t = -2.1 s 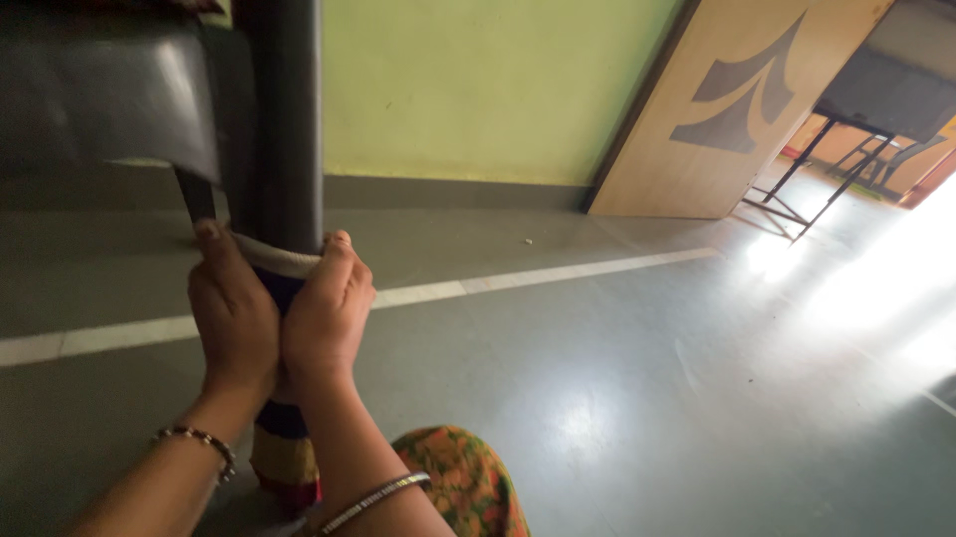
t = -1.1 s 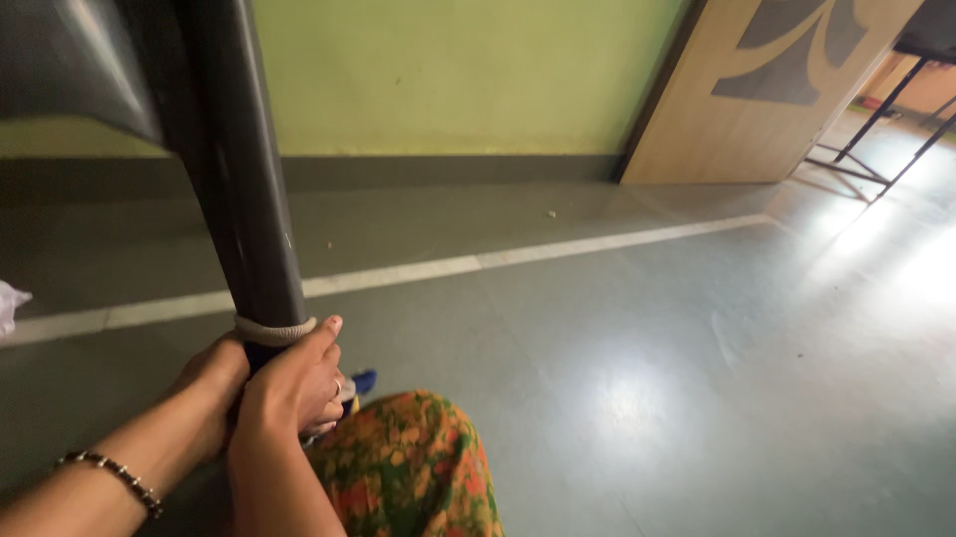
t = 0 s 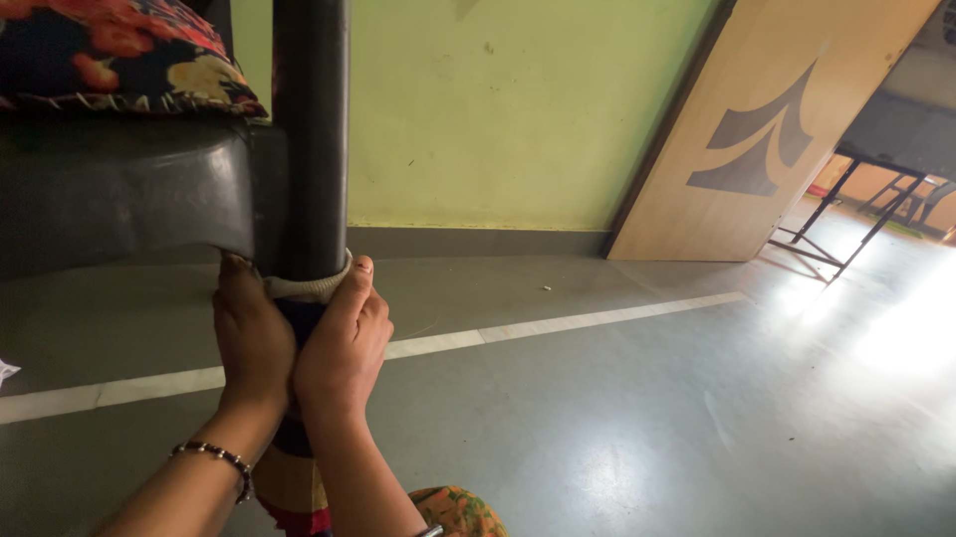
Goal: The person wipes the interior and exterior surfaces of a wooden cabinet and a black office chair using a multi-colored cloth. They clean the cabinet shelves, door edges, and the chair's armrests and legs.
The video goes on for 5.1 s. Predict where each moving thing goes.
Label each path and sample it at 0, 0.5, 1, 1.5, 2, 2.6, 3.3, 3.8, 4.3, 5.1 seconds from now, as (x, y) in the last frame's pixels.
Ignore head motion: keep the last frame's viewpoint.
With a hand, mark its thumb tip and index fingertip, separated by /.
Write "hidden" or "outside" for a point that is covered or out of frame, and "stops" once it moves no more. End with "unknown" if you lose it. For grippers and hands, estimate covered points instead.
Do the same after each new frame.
multi-colored striped cloth: (296, 391) (277, 407) (290, 406) (291, 418) (313, 442) (284, 274) (83, 212) outside outside outside
left hand: (232, 258)/(284, 267) (207, 260)/(271, 296) (227, 274)/(293, 297) (232, 346)/(278, 356) (296, 427)/(311, 435) (192, 260)/(219, 296) outside outside outside unknown
right hand: (367, 260)/(310, 289) (348, 260)/(291, 289) (358, 273)/(302, 300) (345, 333)/(305, 335) (363, 367)/(357, 388) (205, 156)/(223, 136) outside outside unknown

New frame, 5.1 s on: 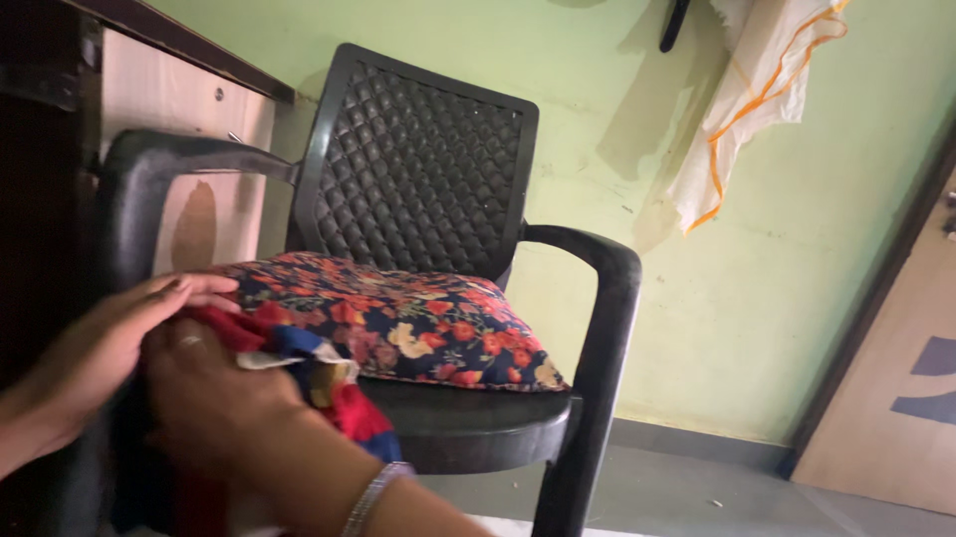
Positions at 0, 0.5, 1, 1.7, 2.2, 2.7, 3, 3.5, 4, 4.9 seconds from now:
multi-colored striped cloth: (269, 403) (369, 444) (480, 433) (403, 346) (412, 326) (355, 363) (342, 328) (322, 334) (374, 357) (500, 351)
left hand: (180, 284)/(228, 295) (289, 351)/(293, 346) (383, 360)/(401, 334) (333, 319)/(325, 311) (278, 281)/(266, 273) (205, 239)/(214, 246) (186, 220)/(193, 247) (233, 232)/(189, 187) (303, 316)/(301, 248) (429, 305)/(422, 310)
right hand: (154, 441)/(157, 352) (308, 485)/(279, 386) (459, 383)/(457, 372) (342, 294)/(358, 300) (322, 279)/(373, 289) (220, 354)/(231, 348) (221, 253)/(227, 256) (209, 266)/(231, 262) (276, 377)/(284, 303) (462, 316)/(480, 314)

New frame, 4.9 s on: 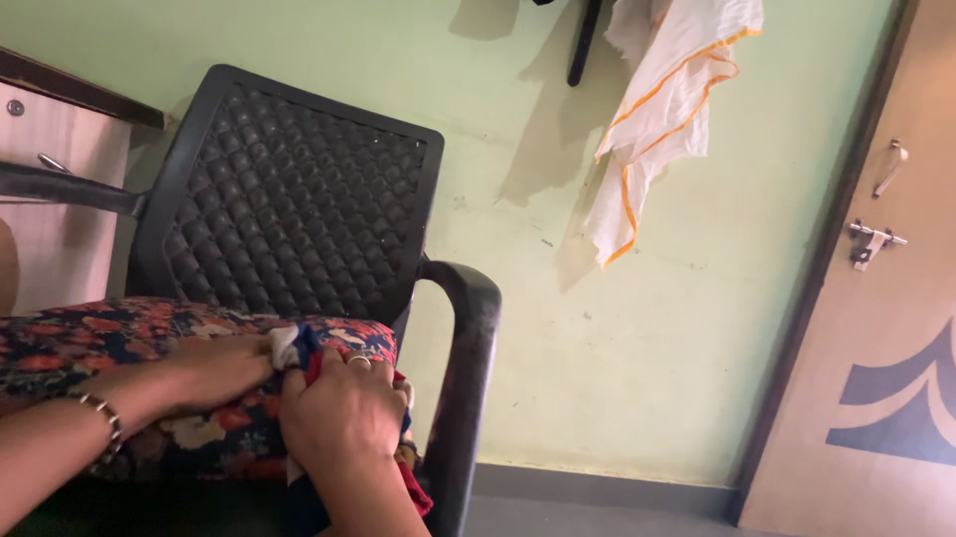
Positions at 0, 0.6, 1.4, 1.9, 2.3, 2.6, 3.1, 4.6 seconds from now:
multi-colored striped cloth: (351, 410) (348, 377) (316, 392) (200, 394) (239, 351) (228, 343) (131, 368) (131, 339)
left hand: (284, 352)/(284, 357) (276, 375)/(290, 345) (253, 337)/(263, 331) (109, 347)/(127, 343) (104, 327)/(130, 324) (86, 316)/(111, 314) outside/(42, 273) outside/(36, 244)
right hand: (293, 370)/(332, 364) (308, 330)/(352, 319) (256, 361)/(268, 346) (122, 354)/(124, 344) (159, 327)/(190, 306) (115, 317)/(175, 301) outside/(5, 315) outside

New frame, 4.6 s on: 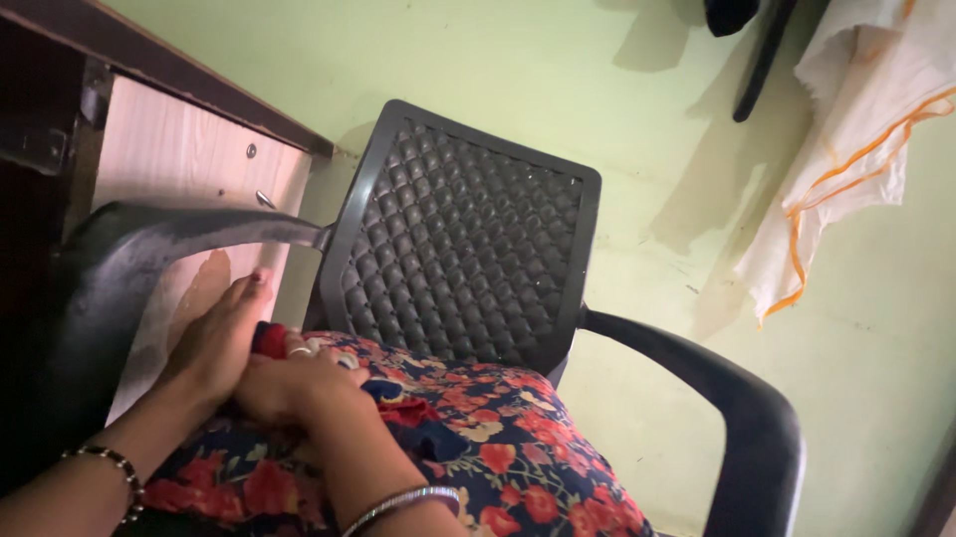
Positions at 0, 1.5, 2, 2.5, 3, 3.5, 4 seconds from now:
multi-colored striped cloth: (351, 388) (551, 522) (420, 490) (502, 506) (457, 460) (447, 410) (438, 388)
left hand: (252, 277)/(269, 283) (598, 406)/(577, 431) (420, 434)/(368, 357) (460, 372)/(460, 361) (459, 377)/(443, 385) (430, 382)/(431, 371) (401, 299)/(403, 310)
right hand: (223, 378)/(234, 345) outside (615, 402)/(627, 368) (554, 418)/(553, 409) (470, 393)/(464, 374) (446, 382)/(451, 360) (400, 339)/(417, 325)

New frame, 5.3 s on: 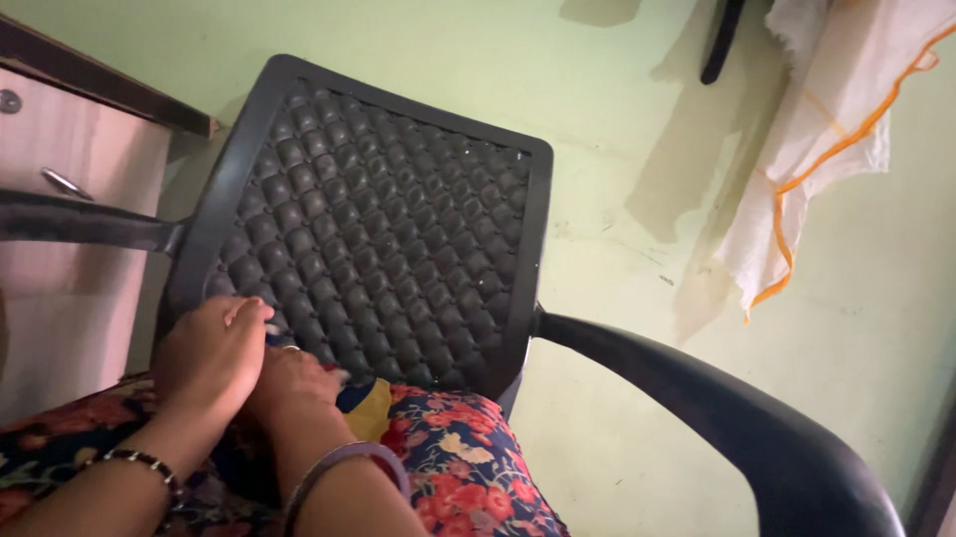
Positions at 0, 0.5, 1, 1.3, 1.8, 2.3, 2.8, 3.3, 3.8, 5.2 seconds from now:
multi-colored striped cloth: (321, 410) (334, 420) (343, 396) (336, 392) (308, 402) (234, 446) outside outside outside outside
left hand: (258, 303)/(258, 314) (261, 293)/(271, 320) (241, 389)/(229, 383) (184, 377)/(176, 373) (150, 330)/(139, 343) (96, 274)/(112, 299) outside outside outside/(54, 522) outside
right hand: (245, 383)/(268, 360) (239, 390)/(257, 369) (242, 371)/(267, 337) (231, 372)/(242, 339) (196, 392)/(226, 359) (36, 442)/(83, 421) outside outside unknown

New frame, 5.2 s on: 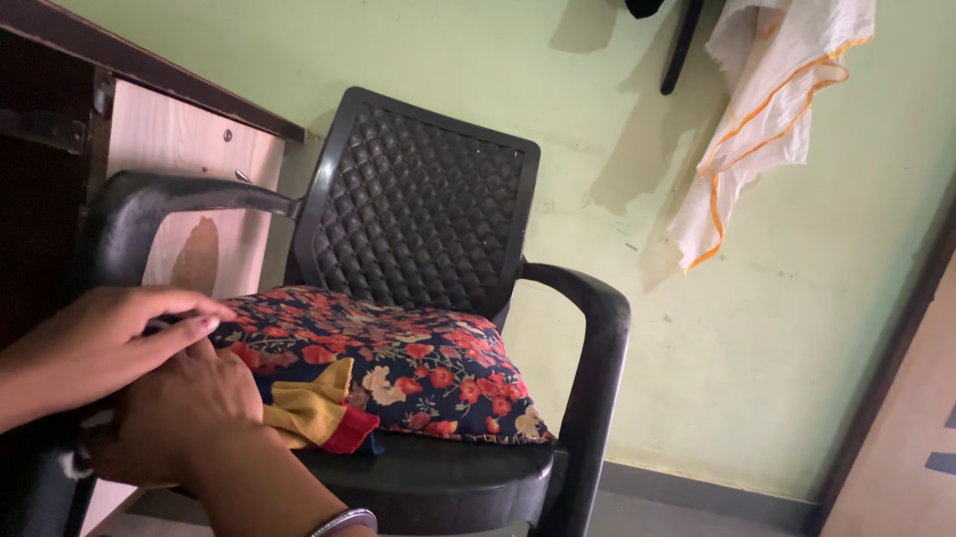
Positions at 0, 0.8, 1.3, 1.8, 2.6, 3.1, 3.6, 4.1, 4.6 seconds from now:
multi-colored striped cloth: (254, 415) (415, 448) (265, 416) (270, 430) (230, 415) (277, 447) (408, 470) (368, 453) (401, 463)
left hand: (217, 324)/(226, 319) (392, 403)/(401, 395) (183, 346)/(209, 335) (189, 396)/(227, 373) (125, 413)/(153, 357) (168, 511)/(216, 412) (332, 532)/(366, 423) (239, 519)/(310, 389) (240, 494)/(313, 402)
right hand: (91, 431)/(116, 384) (381, 511)/(367, 450) (127, 457)/(146, 386) outside/(184, 499) (136, 506)/(124, 473) (260, 536)/(226, 506) outside/(387, 516) outside/(299, 507) outside/(368, 505)

